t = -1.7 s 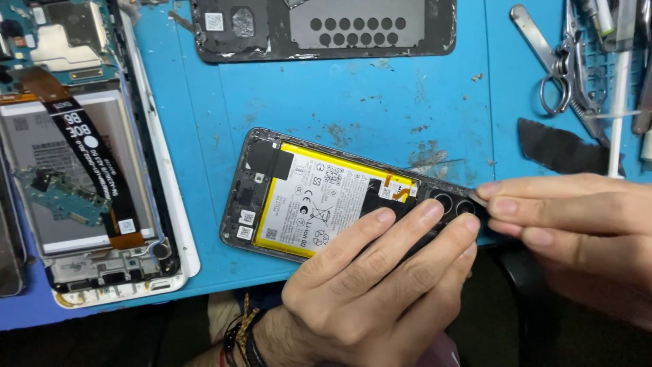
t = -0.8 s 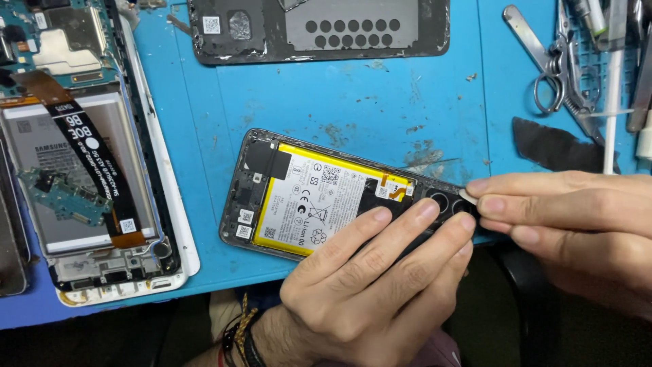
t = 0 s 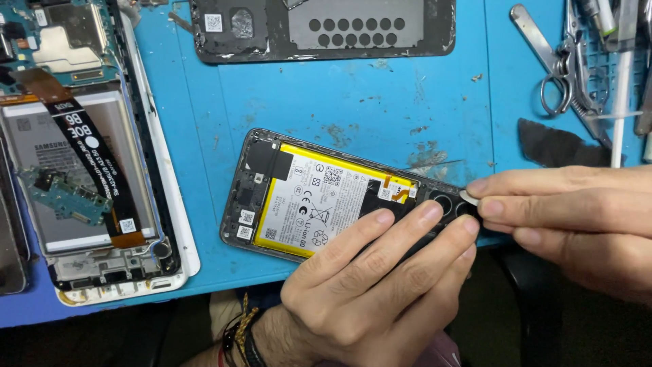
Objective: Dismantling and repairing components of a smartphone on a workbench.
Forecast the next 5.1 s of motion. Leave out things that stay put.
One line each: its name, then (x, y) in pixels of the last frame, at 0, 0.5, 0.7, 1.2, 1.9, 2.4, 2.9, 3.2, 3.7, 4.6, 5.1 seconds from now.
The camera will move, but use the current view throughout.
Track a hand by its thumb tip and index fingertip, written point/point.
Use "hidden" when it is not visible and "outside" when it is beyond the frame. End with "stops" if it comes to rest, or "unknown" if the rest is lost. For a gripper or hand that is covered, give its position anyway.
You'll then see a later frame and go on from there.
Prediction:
metal pry tool with flat blade: (471, 198) (584, 189) (580, 194) (518, 209) (500, 216) (497, 210) (506, 216) (492, 209) (498, 216) (495, 211) (503, 218)
left hand: (461, 253)/(467, 251) (460, 266)/(470, 274) (454, 267)/(465, 274) (450, 256)/(458, 267) (443, 252)/(456, 267) (451, 255)/(462, 265) (450, 252)/(459, 268) (449, 252)/(461, 264) (447, 256)/(458, 269) (452, 255)/(462, 268) (453, 252)/(465, 265)
right hand: (520, 238)/(515, 232) (564, 200)/(565, 166) (552, 201)/(551, 191) (556, 199)/(525, 204) (527, 213)/(526, 222) (524, 213)/(562, 193) (531, 211)/(510, 215) (520, 212)/(507, 212) (518, 212)/(507, 213) (524, 205)/(507, 211) (521, 218)/(536, 219)

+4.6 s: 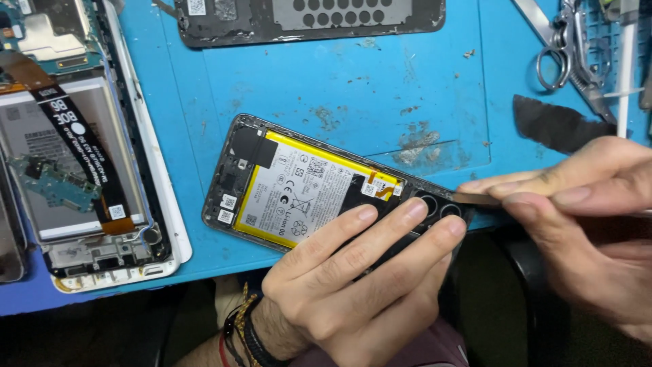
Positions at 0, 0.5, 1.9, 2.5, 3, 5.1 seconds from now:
opened black smartphone with yellow-edged battery: (337, 209) (339, 210) (336, 209) (335, 211) (339, 212) (341, 224)
metal pry tool with flat blade: (492, 201) (499, 208) hidden (449, 221) (436, 224) outside
left hand: (441, 246)/(451, 258) (442, 242)/(454, 255) (440, 249)/(445, 262) (434, 259)/(434, 268) (435, 271)/(430, 274) (446, 266)/(454, 279)
right hand: (521, 194)/(504, 201) (517, 208)/(533, 208) (570, 165)/(526, 147) (518, 211)/(466, 196) (518, 212)/(498, 202) outside/(639, 210)

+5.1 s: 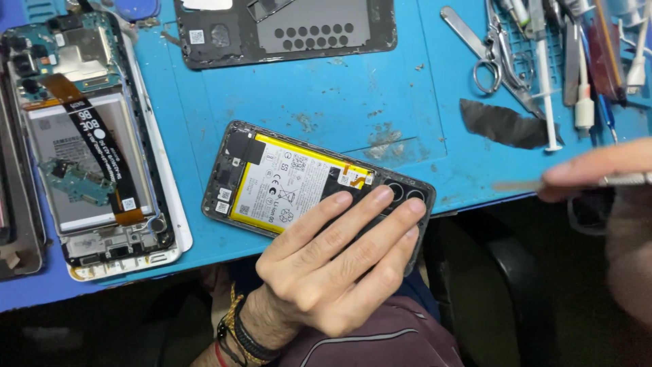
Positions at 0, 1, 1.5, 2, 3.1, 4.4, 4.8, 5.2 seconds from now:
metal pry tool with flat blade: (601, 181) (430, 191) (436, 195) (428, 187) (441, 194) (426, 188) (452, 197) (426, 190)
left hand: (406, 223)/(413, 233) (390, 221)/(395, 224) (387, 228)/(394, 218) (387, 214)/(389, 220) (387, 220)/(388, 222) (384, 214)/(389, 220) (388, 212)/(387, 229) (387, 216)/(390, 223)
right hand: (631, 160)/(564, 175) (481, 245)/(457, 228) (488, 239)/(462, 212) (480, 226)/(469, 201) (474, 209)/(467, 206) (477, 237)/(463, 206) (512, 225)/(469, 207) (483, 224)/(464, 204)

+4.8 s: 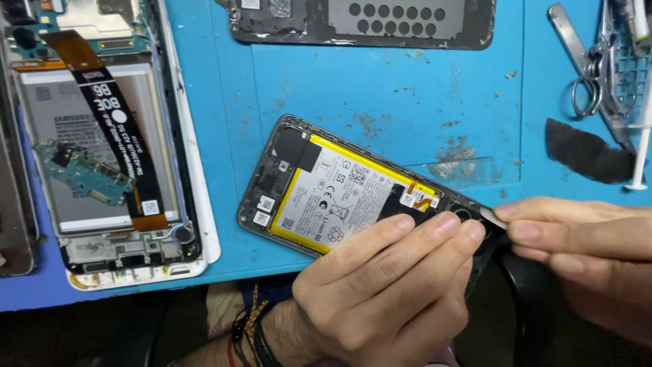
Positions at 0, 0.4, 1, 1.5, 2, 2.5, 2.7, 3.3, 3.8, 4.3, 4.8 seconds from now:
metal pry tool with flat blade: (494, 218) (476, 213) (496, 221) (477, 214) (469, 215) (476, 217) (473, 213) (474, 212) (470, 206) (483, 208) (527, 199)
left hand: (464, 255)/(460, 275) (462, 260)/(465, 267) (463, 257)/(467, 266) (462, 253)/(463, 268) (459, 258)/(465, 268) (462, 259)/(464, 271) (461, 261)/(466, 269) (464, 263)/(467, 267) (467, 267)/(468, 266) (475, 267)/(476, 274) (470, 266)/(464, 275)
right hand: (561, 259)/(512, 232) (538, 260)/(523, 237) (562, 261)/(522, 236) (546, 262)/(509, 239) (546, 242)/(514, 241) (544, 256)/(510, 241) (537, 257)/(503, 232) (532, 281)/(503, 248) (532, 265)/(492, 229) (547, 241)/(505, 222) (510, 219)/(495, 189)

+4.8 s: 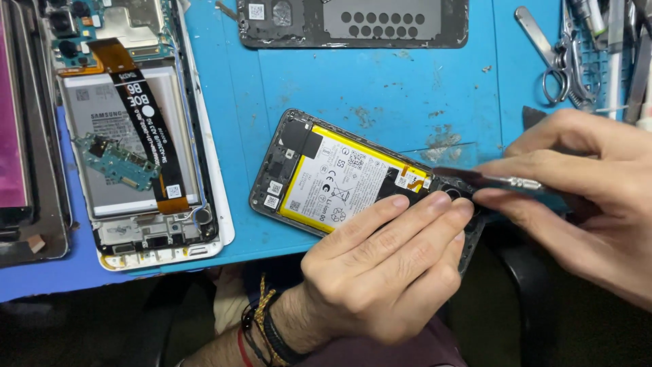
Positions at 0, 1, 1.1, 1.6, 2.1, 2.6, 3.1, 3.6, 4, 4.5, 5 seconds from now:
metal pry tool with flat blade: (509, 181) (474, 221) (587, 179) (578, 191) (571, 201) (463, 199) (472, 199) (467, 200) (463, 202) (466, 199) (456, 197)
left hand: (458, 235)/(453, 243) (456, 241)/(456, 242) (456, 234)/(454, 240) (457, 231)/(452, 243) (449, 228)/(446, 242) (443, 235)/(446, 244) (445, 235)/(445, 247) (442, 235)/(443, 246) (444, 239)/(447, 245) stops
right hand: (496, 201)/(480, 174) (501, 218)/(494, 186) (556, 196)/(538, 197) (559, 178)/(534, 225) (540, 199)/(559, 199) (527, 230)/(499, 217) (536, 225)/(513, 219) (518, 227)/(517, 220) (491, 259)/(516, 242) (505, 236)/(514, 226) (493, 248)/(508, 240)

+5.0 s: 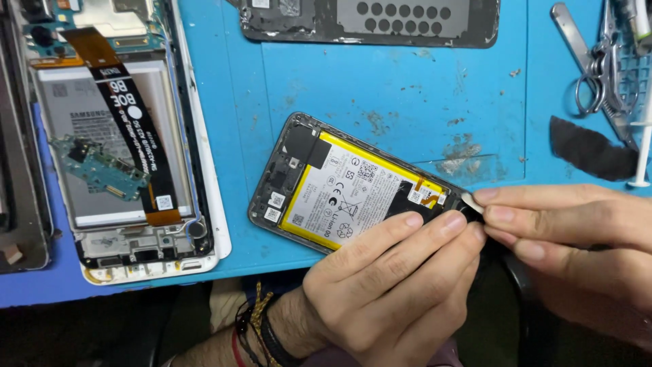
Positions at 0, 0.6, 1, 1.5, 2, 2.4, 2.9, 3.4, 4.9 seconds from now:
metal pry tool with flat blade: (474, 203) (490, 210) (468, 193) (481, 203) (477, 201) (484, 204) (492, 204) (498, 201) (482, 172)
left hand: (466, 260)/(475, 262) (469, 261)/(481, 260) (470, 257)/(475, 259) (471, 258)/(475, 271) (469, 258)/(475, 266) (469, 260)/(474, 265) (473, 255)/(474, 273) (472, 254)/(474, 272) (477, 280)/(476, 275)
right hand: (512, 260)/(531, 254) (517, 273)/(545, 259) (524, 259)/(530, 236) (534, 238)/(559, 242) (537, 209)/(542, 223) (537, 216)/(524, 207) (543, 218)/(529, 207) (550, 211)/(564, 200) (495, 198)/(496, 188)

